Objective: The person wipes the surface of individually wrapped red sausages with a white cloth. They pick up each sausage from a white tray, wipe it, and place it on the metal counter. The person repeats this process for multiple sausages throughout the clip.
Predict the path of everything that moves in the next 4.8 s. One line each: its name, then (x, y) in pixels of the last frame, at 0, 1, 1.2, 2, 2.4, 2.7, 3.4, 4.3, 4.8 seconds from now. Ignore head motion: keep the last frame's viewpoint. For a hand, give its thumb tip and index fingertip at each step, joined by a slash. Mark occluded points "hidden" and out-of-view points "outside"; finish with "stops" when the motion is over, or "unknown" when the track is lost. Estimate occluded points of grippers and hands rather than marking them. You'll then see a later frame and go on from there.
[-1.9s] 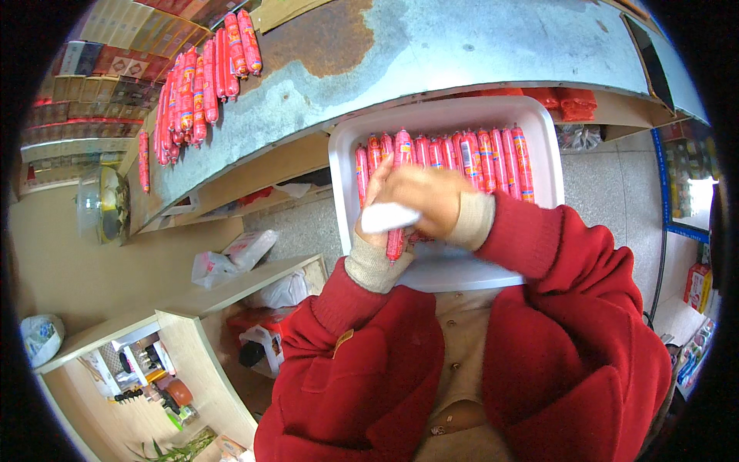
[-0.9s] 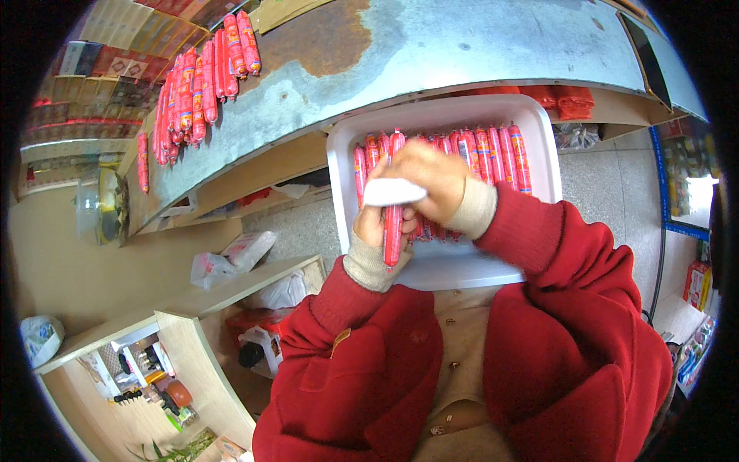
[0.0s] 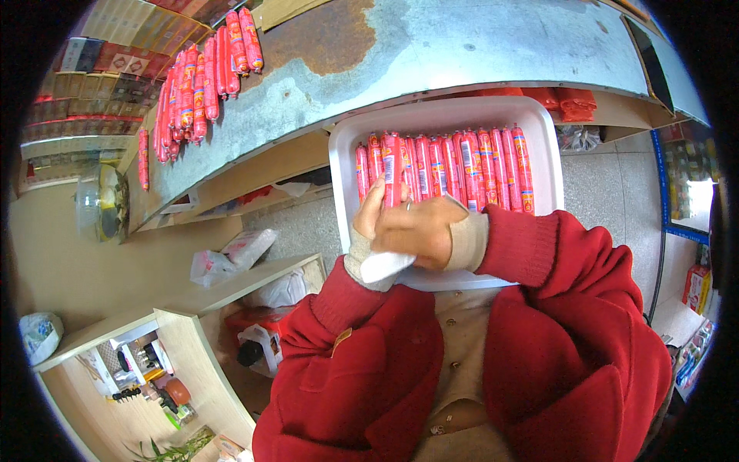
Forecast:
white cloth: (386, 266) (394, 192) (381, 265) (436, 118) (435, 115) (429, 122) (420, 137) (418, 141) (429, 132)
red wrapped sausage: (393, 192) (397, 207) (391, 191) hidden hidden hidden hidden hidden hidden
red wrapped sausage: hidden hidden hidden hidden hidden hidden hidden (188, 81) (376, 160)
left hand: (406, 211)/(388, 180) (385, 183)/(407, 168) (410, 204)/(374, 165) (452, 253)/(467, 219) (437, 236)/(436, 191) (430, 230)/(426, 171) (191, 104)/(168, 102) (197, 99)/(180, 105) (378, 208)/(363, 149)
right hand: (403, 252)/(381, 247) (399, 196)/(386, 186) (399, 248)/(383, 243) (440, 120)/(435, 114) (441, 122)/(432, 113) (435, 130)/(429, 121) (426, 147)/(421, 136) (422, 150)/(418, 140) (437, 140)/(427, 131)

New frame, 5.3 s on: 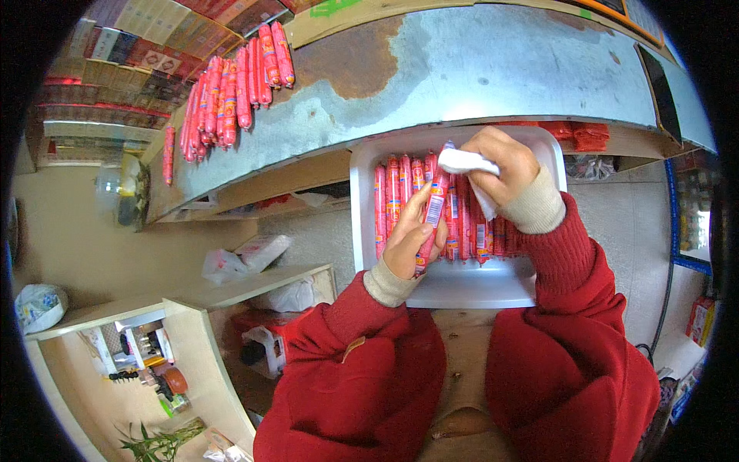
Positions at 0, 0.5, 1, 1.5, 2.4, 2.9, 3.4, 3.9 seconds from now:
white cloth: (468, 163) (403, 272) (405, 232) (409, 229) (426, 170) (406, 220) (402, 250) (399, 255)
red wrapped sausage: (434, 208) (417, 197) (422, 198) (413, 202) (423, 226) (396, 186) (405, 209) (407, 190)
left hand: (429, 224)/(431, 184) (427, 230)/(413, 197) (408, 208)/(413, 185) (418, 220)/(405, 181) (403, 201)/(419, 189) (401, 202)/(419, 190) (386, 187)/(416, 192) (392, 179)/(419, 175)
right hand: (478, 168)/(467, 154) (424, 261)/(393, 251) (420, 232)/(401, 215) (421, 234)/(399, 223) (435, 170)/(427, 161) (411, 227)/(405, 217) (412, 251)/(396, 244) (413, 249)/(396, 242)

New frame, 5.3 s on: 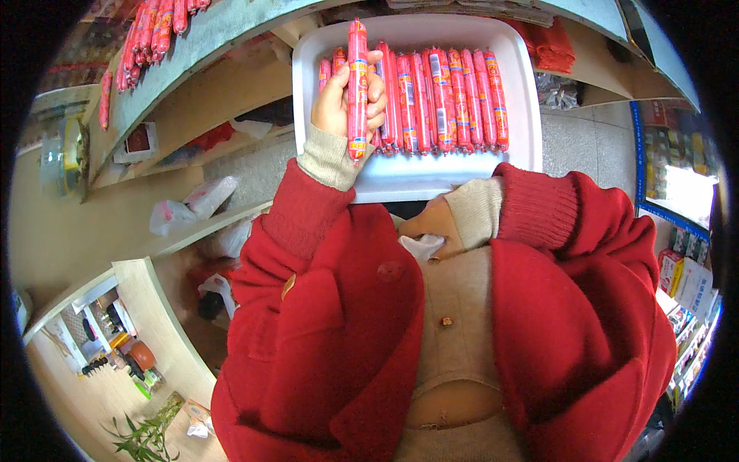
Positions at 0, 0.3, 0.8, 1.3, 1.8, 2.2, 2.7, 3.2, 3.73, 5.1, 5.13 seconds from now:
white cloth: (423, 246) (399, 137) (348, 170) (348, 174) (349, 174) (408, 64) (490, 41) (416, 56) (413, 38) (379, 87) (388, 72)
red wrapped sausage: (358, 90) (356, 89) (357, 90) (354, 93) (357, 92) (397, 84) (443, 86) (397, 86) (391, 87) (383, 77) (387, 79)
left hand: (343, 67)/(378, 58) (345, 68)/(366, 57) (356, 95)/(340, 70) (327, 83)/(341, 69) (340, 84)/(352, 71) (385, 60)/(418, 83) (440, 71)/(453, 81) (388, 74)/(406, 65) (381, 74)/(383, 53) (375, 77)/(389, 64) (377, 78)/(389, 64)
right hand: (436, 262)/(406, 241) (407, 144)/(388, 131) (361, 155)/(356, 147) (356, 155)/(348, 142) (362, 152)/(351, 141) (411, 75)/(407, 56) (484, 49)/(488, 35) (424, 62)/(410, 45) (419, 51)/(406, 38) (392, 95)/(375, 76) (399, 78)/(385, 59)

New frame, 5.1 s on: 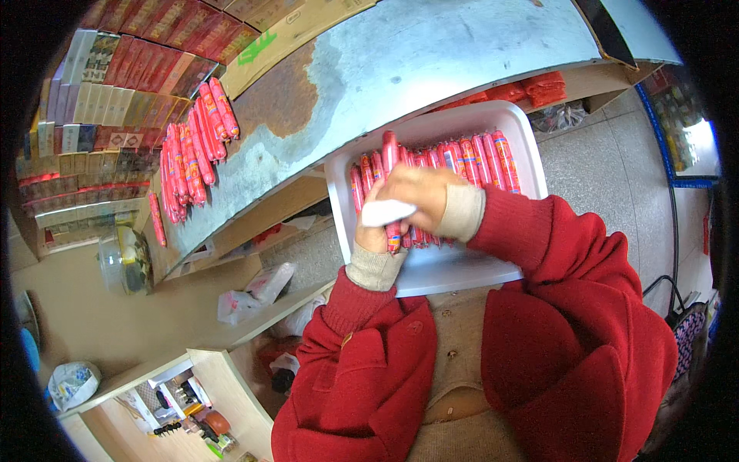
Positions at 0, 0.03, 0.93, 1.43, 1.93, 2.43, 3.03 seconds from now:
white cloth: (387, 213) (390, 197) (388, 210) (395, 189) (392, 194) (406, 150) (401, 150)
red wrapped sausage: (391, 191) (395, 192) (388, 192) (403, 208) (383, 195) (393, 200) (391, 199)
left hand: (384, 195)/(395, 174) (386, 196)/(394, 173) (383, 198)/(381, 170) (405, 211)/(392, 174) (378, 196)/(373, 170) (380, 194)/(380, 170) (375, 196)/(387, 177)
right hand: (399, 215)/(380, 205) (401, 198)/(384, 187) (395, 208)/(382, 195) (402, 193)/(391, 181) (401, 206)/(388, 192) (403, 165)/(395, 151) (406, 165)/(396, 153)

